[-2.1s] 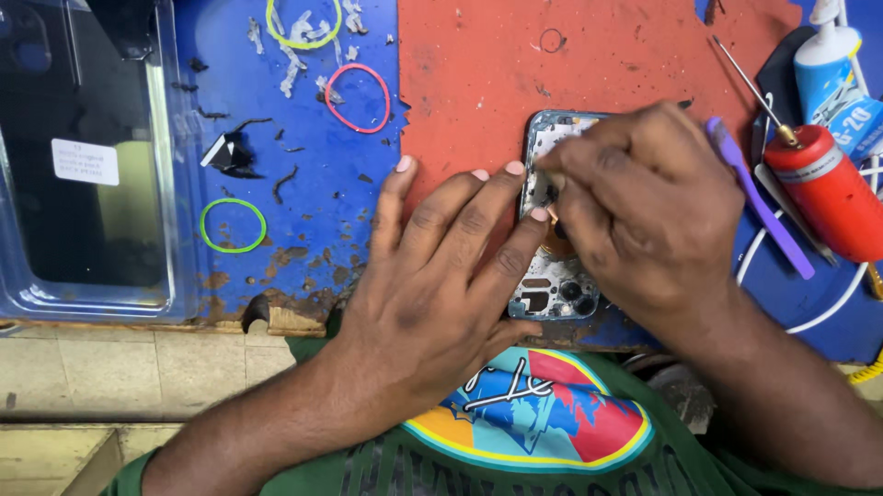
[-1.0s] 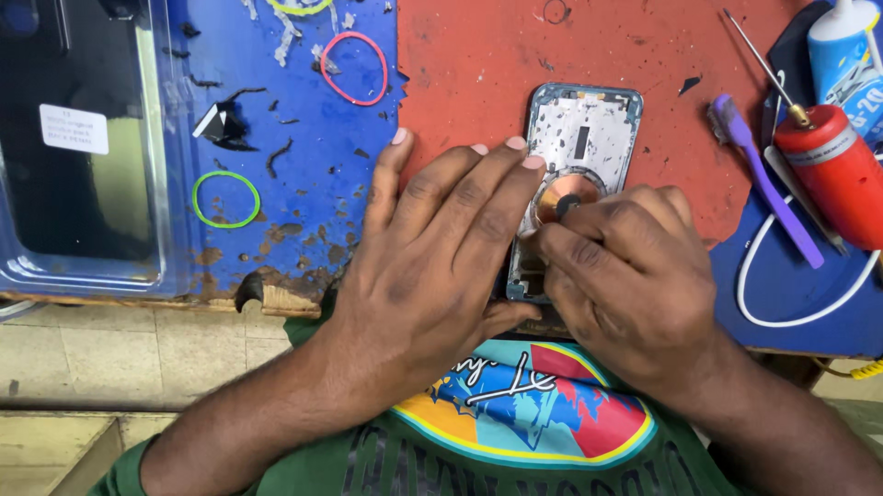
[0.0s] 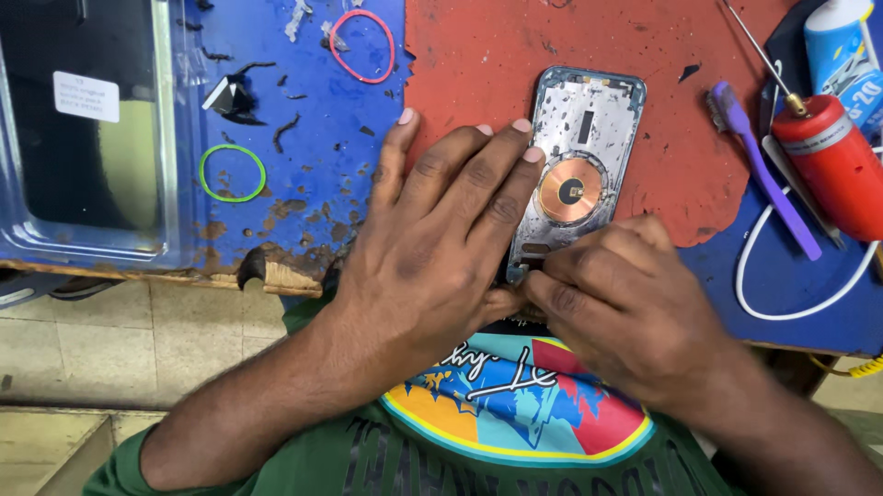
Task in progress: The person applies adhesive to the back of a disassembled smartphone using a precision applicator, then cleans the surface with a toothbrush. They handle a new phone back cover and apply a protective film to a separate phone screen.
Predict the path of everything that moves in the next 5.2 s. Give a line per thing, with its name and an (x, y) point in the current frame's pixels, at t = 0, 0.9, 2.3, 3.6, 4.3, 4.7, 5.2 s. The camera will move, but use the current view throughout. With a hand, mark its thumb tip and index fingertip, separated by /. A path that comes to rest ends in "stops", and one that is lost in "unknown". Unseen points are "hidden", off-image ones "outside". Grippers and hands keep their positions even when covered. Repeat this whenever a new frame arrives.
disassembled smartphone with copper coil: (574, 182) (546, 183) (559, 169) stops
purple toothbrush: (766, 175) (766, 175) (632, 132) (745, 269) (711, 245) (635, 246) (690, 246)
left hand: (530, 299)/(528, 155) (484, 263)/(592, 93) (473, 243)/(436, 18) (477, 241)/(466, 39) (476, 237)/(472, 37) (462, 243)/(478, 45) (441, 233)/(462, 52)
right hand: (544, 310)/(532, 279) (671, 238)/(735, 169) (661, 162)/(671, 129) (744, 279)/(755, 262) (721, 264)/(735, 253) (629, 273)/(640, 247) (698, 281)/(710, 278)

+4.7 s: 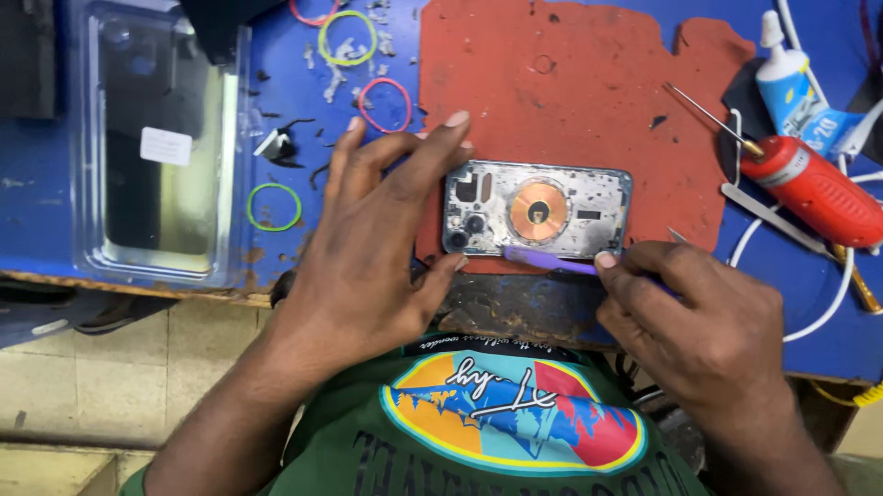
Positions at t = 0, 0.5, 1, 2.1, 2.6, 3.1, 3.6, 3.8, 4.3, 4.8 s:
disassembled smartphone with copper coil: (537, 211) (531, 208) (546, 236) stops
purple toothbrush: (602, 271) (657, 277) (771, 185) (789, 232) stops
clear plastic clamshell package: (163, 143) (163, 143) (163, 143) (253, 68) (351, 1) outside outside outside outside outside
black phone back cover: (160, 138) (160, 138) (160, 138) (279, 71) outside hidden hidden hidden hidden hidden
left hand: (455, 266)/(452, 117) (438, 257)/(441, 121) (222, 250)/(149, 208) (31, 340)/(219, 73) (340, 282)/outside (404, 315)/outside (473, 391)/outside (475, 385)/outside (512, 381)/outside (475, 309)/outside
right hand: (601, 297)/(604, 271) (669, 308)/(676, 302) (776, 210)/(774, 203) (439, 360)/(417, 274) (465, 340)/(462, 306) (508, 315)/(504, 297) (518, 298)/(522, 291) (520, 284)/(531, 279) (502, 308)/(521, 287) (486, 312)/(493, 292)

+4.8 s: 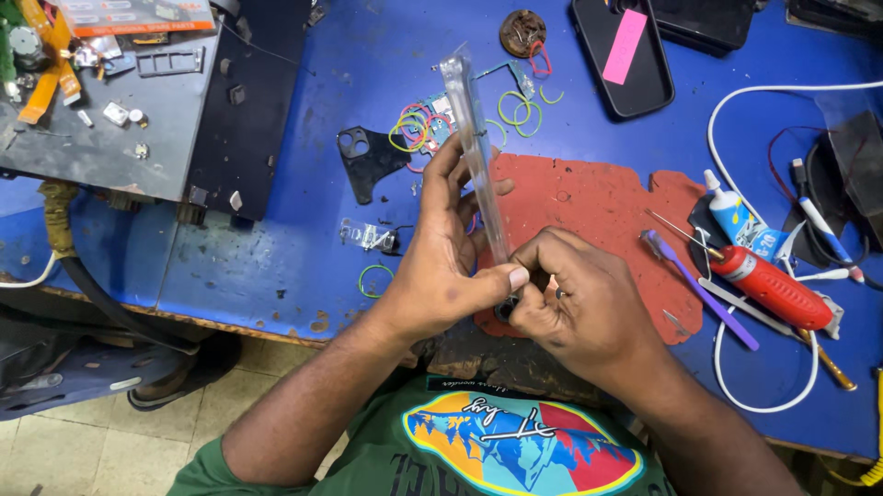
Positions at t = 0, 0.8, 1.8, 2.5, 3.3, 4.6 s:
clear plastic clamshell package: (479, 163) (507, 143) (500, 142) (499, 160) (498, 191) (498, 191)
black phone back cover: hidden (503, 143) (478, 161) (496, 169) (600, 159) (536, 273)
green-tinted protective film: hidden hidden (477, 161) (495, 169) hidden hidden
left hand: (514, 276)/(460, 138) (528, 263)/(468, 137) (467, 246)/(456, 136) (437, 233)/(460, 147) (395, 165)/(348, 86) (507, 308)/(520, 204)
right hand: (518, 290)/(522, 280) (540, 262)/(555, 263) (601, 230)/(597, 231) (553, 224)/(554, 179) (647, 199)/(643, 153) (526, 348)/(566, 276)

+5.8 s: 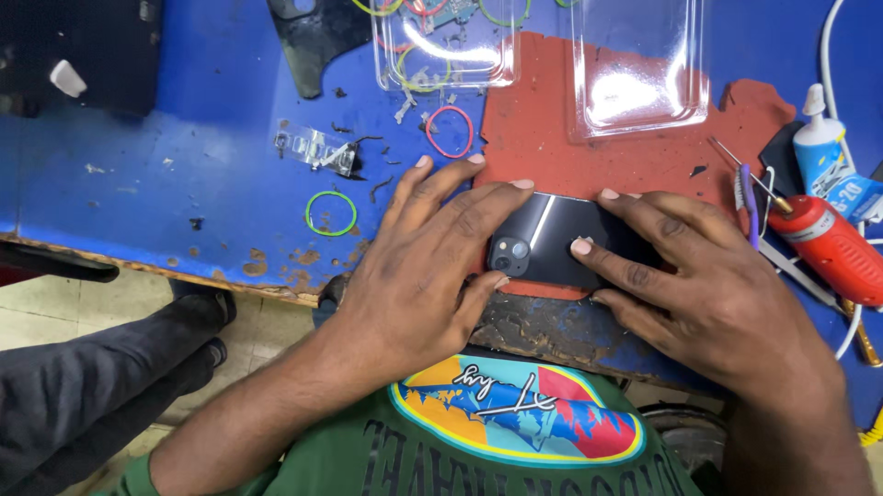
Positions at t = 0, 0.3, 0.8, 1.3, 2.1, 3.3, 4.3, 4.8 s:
disassembled smartphone with copper coil: (579, 242) (575, 237) (571, 237) (571, 239) (584, 244) (660, 287) stops
black phone back cover: (579, 242) (575, 237) (571, 238) (571, 239) (583, 244) (607, 260) (658, 384) (663, 386)
left hand: (497, 283)/(515, 189) (497, 279)/(517, 181) (496, 281)/(519, 183) (494, 282)/(515, 180) (498, 293)/(520, 192) (580, 372)/(602, 153) (640, 460)/(676, 306) (646, 466)/(671, 320)
right hand: (604, 296)/(578, 247) (603, 296)/(576, 244) (601, 298)/(583, 243) (598, 299)/(577, 243) (607, 296)/(648, 189) (672, 321)/(608, 245) (663, 378)/(728, 375) (660, 390)/(725, 384)

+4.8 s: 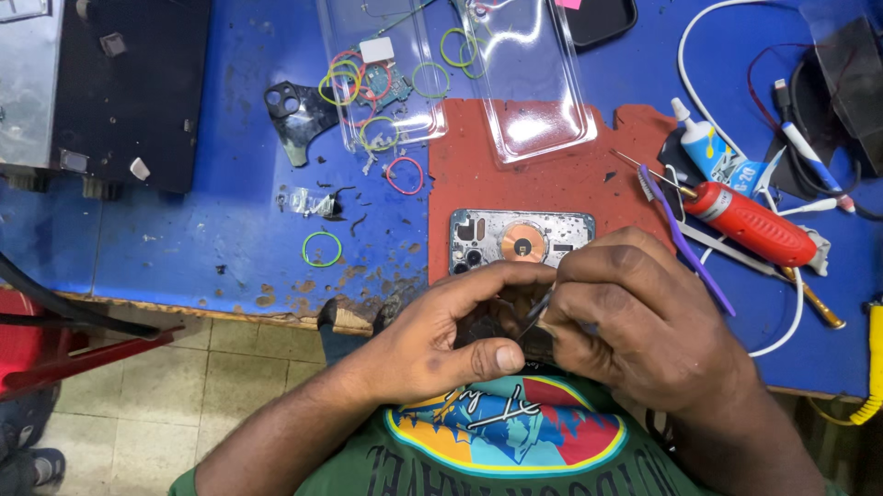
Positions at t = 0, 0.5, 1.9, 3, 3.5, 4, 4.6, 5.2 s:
black phone back cover: (535, 314) (533, 321) (530, 321) (532, 326) (479, 316) (430, 260) (389, 229) (410, 238)
green-tinted protective film: hidden hidden hidden hidden (486, 332) (459, 337) (480, 360) (713, 254)
left hand: (520, 361)/(550, 279) (520, 362)/(553, 290) (518, 365)/(554, 287) (520, 356)/(558, 294) (461, 266)/(536, 241) (366, 194)/(459, 161) (297, 161)/(399, 124) (330, 169)/(432, 137)
right hand: (537, 319)/(560, 296) (552, 310)/(559, 296) (545, 316)/(565, 299) (558, 310)/(564, 299) (549, 328)/(552, 323) (532, 400)/(533, 390) (592, 427)/(605, 418) (736, 244)/(748, 247)

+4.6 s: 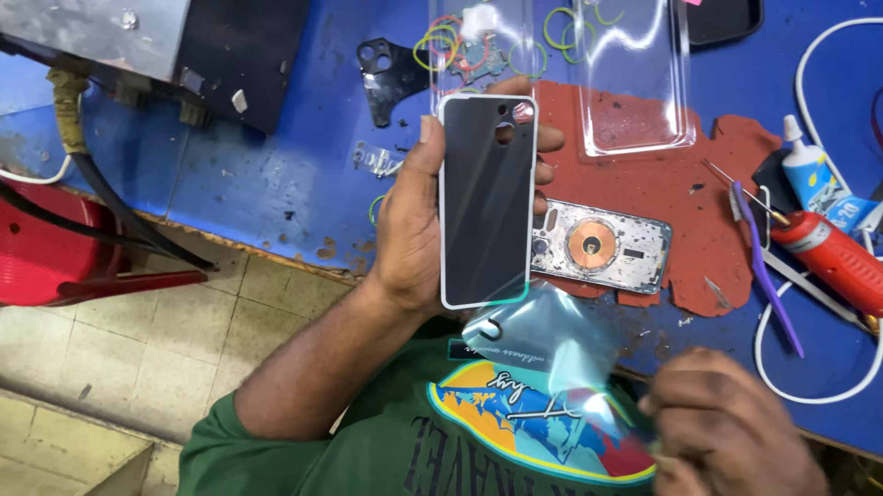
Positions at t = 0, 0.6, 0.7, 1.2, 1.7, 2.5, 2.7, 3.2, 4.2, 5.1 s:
black phone back cover: (487, 201) (508, 214) (520, 227) (635, 283) (636, 314) (622, 320) (620, 319) (633, 313) (632, 322) (624, 330)
green-tinted protective film: (555, 351) (791, 286) (774, 256) (784, 242) stops
left hand: (414, 114)/(516, 94) (448, 128)/(547, 113) (470, 146)/(565, 129) (617, 311)/(658, 249) (625, 337)/(658, 266) (621, 346)/(654, 283) (620, 340)/(654, 292) (623, 336)/(667, 282) (623, 339)/(666, 281) (614, 339)/(650, 296)
right hand: (653, 439)/(673, 432) (816, 279)/(829, 285) (827, 264)/(834, 269) (671, 294)/(723, 283) (644, 295)/(687, 292) (653, 301)/(677, 297) (642, 297)/(673, 298) (649, 301)/(694, 298) (647, 306)/(684, 306) (654, 306)/(674, 306)

